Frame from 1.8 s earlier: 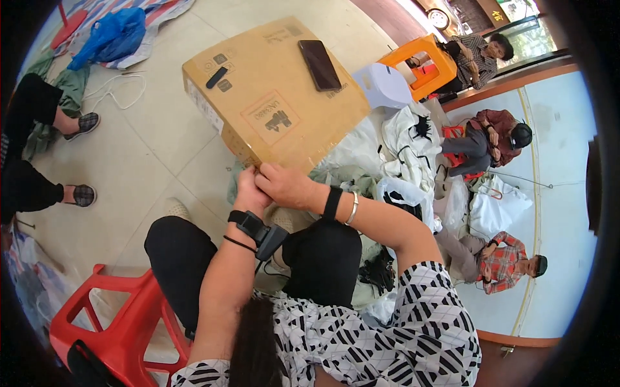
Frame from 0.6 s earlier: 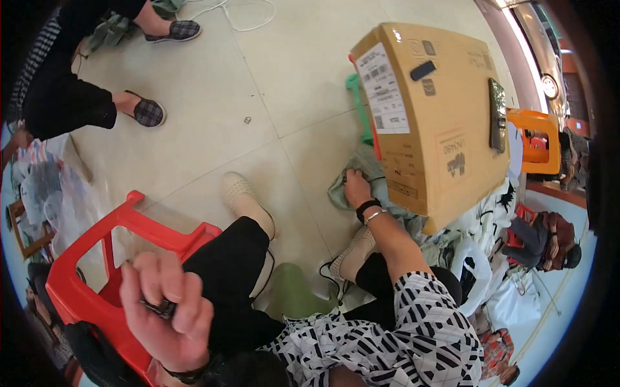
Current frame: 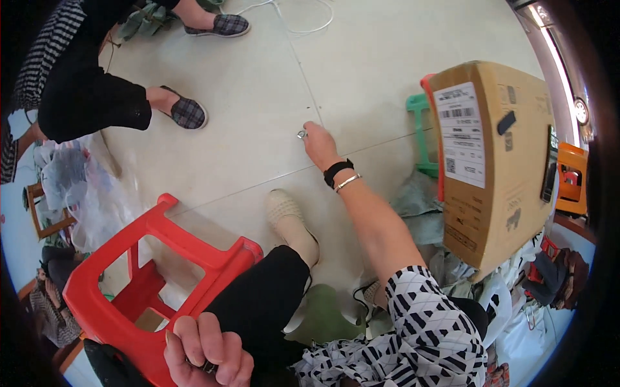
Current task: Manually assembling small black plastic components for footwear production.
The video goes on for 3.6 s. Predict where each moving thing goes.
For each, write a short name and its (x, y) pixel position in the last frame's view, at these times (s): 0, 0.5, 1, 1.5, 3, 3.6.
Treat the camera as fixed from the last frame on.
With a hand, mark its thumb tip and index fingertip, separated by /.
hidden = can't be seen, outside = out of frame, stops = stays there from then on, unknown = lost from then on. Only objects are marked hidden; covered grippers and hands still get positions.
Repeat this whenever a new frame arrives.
bunch of small dark metal buckles: (208, 368) (206, 370) (234, 374) (225, 375) outside (355, 333)
left hand: (166, 331)/(195, 362) (165, 336)/(196, 365) (197, 344)/(230, 364) (197, 346)/(224, 367) (240, 365)/(271, 383) (332, 319)/(369, 330)
right hand: (304, 135)/(307, 129) (299, 144)/(300, 143) (311, 132)/(310, 127) (305, 136)/(307, 130) (300, 159)/(303, 155) (524, 287)/(531, 287)

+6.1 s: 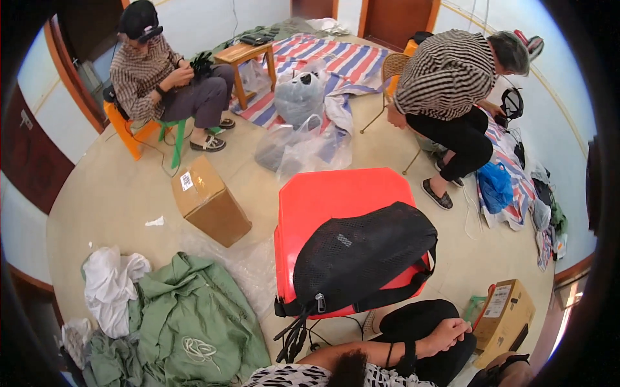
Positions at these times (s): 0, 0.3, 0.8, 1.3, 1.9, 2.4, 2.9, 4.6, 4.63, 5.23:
bunch of small dark metal buckles: hidden hidden hidden hidden (460, 340) outside hidden outside outside outside
left hand: (468, 322)/(466, 332) (469, 320)/(468, 331) (463, 314)/(461, 333) (460, 326)/(459, 337) (458, 317)/(457, 325) (470, 385)/(466, 384) outside (455, 340)/(455, 338) (453, 338)/(453, 336) (439, 344)/(439, 343)

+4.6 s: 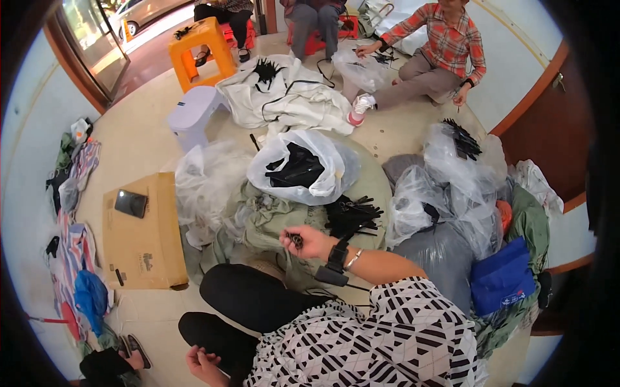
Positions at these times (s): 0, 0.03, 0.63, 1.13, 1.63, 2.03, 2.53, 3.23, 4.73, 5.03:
bunch of small dark metal buckles: (295, 240) (295, 237) (242, 227) (332, 216) (406, 167) (152, 228) (143, 237) (131, 251) stops
left hand: (199, 352)/(196, 346) (201, 355)/(198, 348) (216, 352)/(214, 349) (210, 346)/(207, 340) (223, 345)/(222, 340) (218, 385)/(214, 379) (220, 378)/(217, 375) (215, 386)/(216, 386) outside outside
right hand: (287, 230)/(285, 235) (285, 226)/(283, 231) (227, 220)/(227, 226) (315, 209)/(320, 213) (396, 149)/(392, 153) (146, 237)/(151, 235) (137, 246)/(134, 244) (157, 295)/(163, 289) outside outside

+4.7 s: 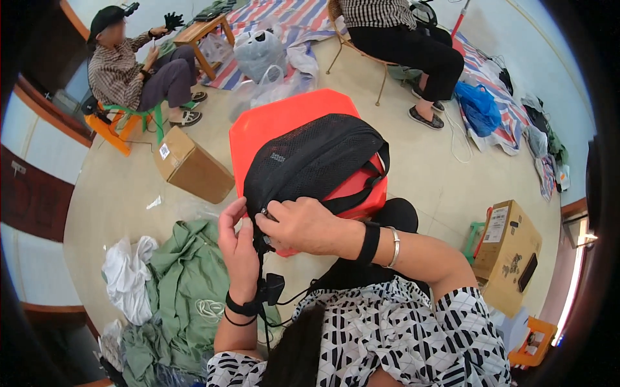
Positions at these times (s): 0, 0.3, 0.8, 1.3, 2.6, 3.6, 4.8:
black mesh zip bag: (312, 164) (312, 164) (314, 160) (320, 156) (310, 167) (313, 177) (311, 168)
left hand: (246, 220)/(244, 202) (248, 221)/(243, 203) (265, 217)/(253, 200) (263, 214)/(251, 209) (270, 221)/(263, 210) (265, 222)/(252, 210) (225, 238)/(224, 223)
right hand: (278, 235)/(264, 217) (277, 239)/(274, 230) (264, 217)/(255, 201) (259, 214)/(253, 197) (380, 120)/(383, 114) (333, 203)/(333, 195) (320, 233)/(312, 229)

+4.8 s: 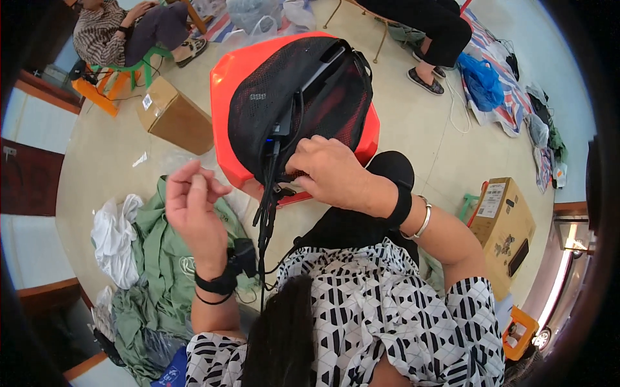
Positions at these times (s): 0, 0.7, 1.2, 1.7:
black mesh zip bag: (298, 108) (298, 109) (311, 104) (317, 108)
left hand: (196, 179)/(197, 161) (33, 159)/(45, 102) (295, 134)/(301, 74) (284, 103)/(281, 81)
right hand: (304, 179)/(296, 173) (301, 161)/(295, 157) (268, 162)/(272, 167) (300, 168)/(307, 173)

